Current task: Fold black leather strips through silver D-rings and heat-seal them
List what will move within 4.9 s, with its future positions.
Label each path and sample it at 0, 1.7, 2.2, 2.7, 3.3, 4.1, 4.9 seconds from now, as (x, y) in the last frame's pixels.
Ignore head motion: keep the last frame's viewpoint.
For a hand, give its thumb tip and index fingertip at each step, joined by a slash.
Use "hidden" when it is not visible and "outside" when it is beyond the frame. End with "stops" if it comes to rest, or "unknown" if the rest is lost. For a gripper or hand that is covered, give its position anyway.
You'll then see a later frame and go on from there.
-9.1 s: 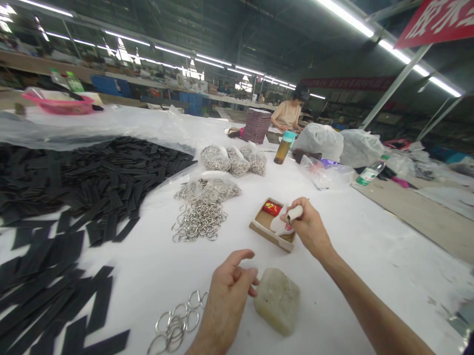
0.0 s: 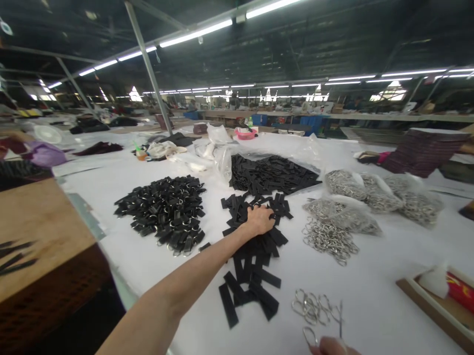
silver D-ring: hidden hidden hidden (343, 347) (350, 353) hidden (324, 309)
left hand: (274, 221)/(272, 214) (187, 209)/(189, 201) (186, 185)/(182, 184) (285, 258)/(288, 263) (290, 254)/(294, 259) (320, 307)/(325, 307) (322, 308)/(327, 305)

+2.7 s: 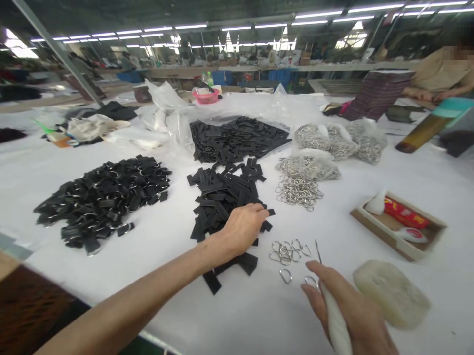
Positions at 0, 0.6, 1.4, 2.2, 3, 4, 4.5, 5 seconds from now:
white-handled heat-sealing tool: (335, 318) (342, 315) (314, 308) (311, 292) (307, 286) (308, 304) (307, 309) (309, 284)
black leather strip: hidden hidden (288, 254) (288, 260) (289, 269) (283, 254) (285, 257) (289, 254)
silver D-ring: (310, 283) (316, 282) hidden (294, 257) (298, 249) (283, 249) (286, 255) (293, 266)
left hand: (258, 222)/(262, 225) (264, 216)/(268, 219) (292, 255)/(296, 253) (293, 256)/(298, 252) (294, 270)/(304, 274) (292, 257)/(295, 248) (289, 250)/(285, 249) (294, 252)/(295, 258)
right hand: (310, 285)/(307, 266) (329, 284)/(324, 287) (325, 291)/(309, 285) (305, 268)/(296, 262) (310, 261)/(299, 249) (303, 275)/(290, 279) (298, 282)/(291, 293) (304, 263)/(303, 259)

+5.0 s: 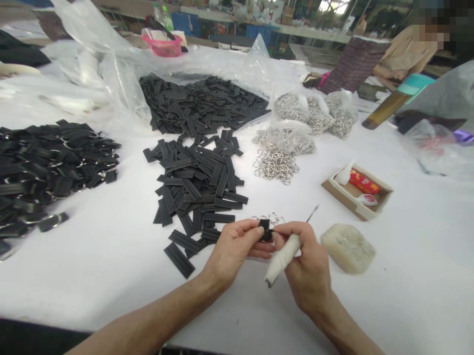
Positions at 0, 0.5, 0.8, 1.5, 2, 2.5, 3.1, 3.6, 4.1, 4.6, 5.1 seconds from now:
white-handled heat-sealing tool: (284, 256) (285, 252) (286, 251) (294, 249) (293, 246) (294, 245) (292, 245) (326, 257) (320, 255) outside outside
black leather strip: (265, 231) (268, 230) (267, 230) (269, 235) (269, 234) (267, 234) (266, 234) (273, 242) (289, 241) (301, 238) (339, 256)
left hand: (270, 228)/(271, 234) (277, 236)/(280, 237) (275, 236)/(278, 237) (271, 241)/(275, 247) (278, 239)/(279, 244) (274, 239)/(275, 245) (276, 237)/(275, 244) (283, 240)/(282, 250) (297, 241)/(295, 249) (307, 236)/(307, 245) (350, 256)/(348, 266)
right hand: (280, 237)/(278, 234) (279, 235)/(281, 235) (277, 233)/(278, 229) (277, 234)/(282, 234) (276, 233)/(281, 234) (275, 231)/(281, 233) (273, 231)/(279, 233) (298, 236)/(307, 240) (300, 237)/(307, 241) (409, 251)/(380, 233) (412, 253)/(414, 275)

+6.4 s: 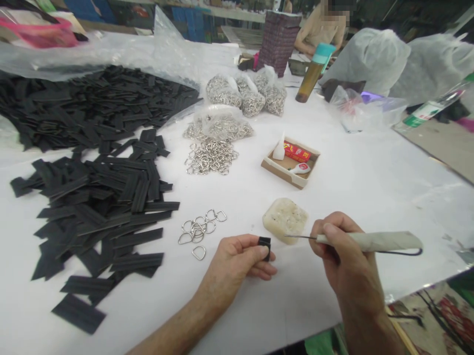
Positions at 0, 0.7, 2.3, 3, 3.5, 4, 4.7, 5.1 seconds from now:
white-handled heat-sealing tool: (367, 242) (335, 237) (376, 250) hidden hidden (263, 295) (198, 305) (220, 315)
black leather strip: (264, 248) (266, 249) (258, 252) (239, 255) outside hidden hidden hidden
black leather strip: (78, 314) (78, 314) (78, 314) (78, 314) (78, 314) (78, 314) (89, 319) (145, 327)
silver D-ring: (199, 252) (199, 252) (199, 252) (199, 252) (199, 252) (199, 252) (198, 259) (195, 264)
left hand: (271, 247)/(275, 255) (272, 250)/(278, 259) (263, 250)/(267, 261) (246, 252)/(250, 261) outside outside/(90, 317) (44, 352)/(92, 318) (151, 326)/(163, 329)
right hand: (322, 223)/(327, 242) (297, 228)/(303, 244) (314, 226)/(317, 238) unknown

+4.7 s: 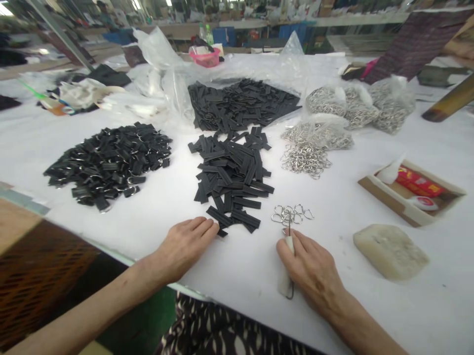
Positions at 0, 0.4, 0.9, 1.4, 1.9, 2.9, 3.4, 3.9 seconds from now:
white-handled heat-sealing tool: (287, 264) (324, 279) (317, 280) (326, 293) (331, 296) (335, 265) (335, 263) (345, 263)
black leather strip: (220, 231) (263, 253) (289, 257) (286, 239) (298, 242) (300, 235) (300, 235) (305, 239)
silver D-ring: (286, 232) (293, 233) (294, 235) (286, 234) (299, 242) hidden hidden hidden
left hand: (206, 233)/(220, 231) (270, 254)/(274, 262) (298, 256)/(305, 256) (293, 239)/(297, 231) (303, 234)/(303, 238) (310, 242)/(315, 247) (307, 242)/(311, 246) (311, 246)/(308, 233)
right hand: (294, 243)/(283, 246) (310, 247)/(300, 239) (314, 254)/(301, 260) (311, 258)/(301, 268) (313, 263)/(307, 275) (309, 241)/(316, 243) (311, 238)/(314, 237) (316, 239)/(323, 242)

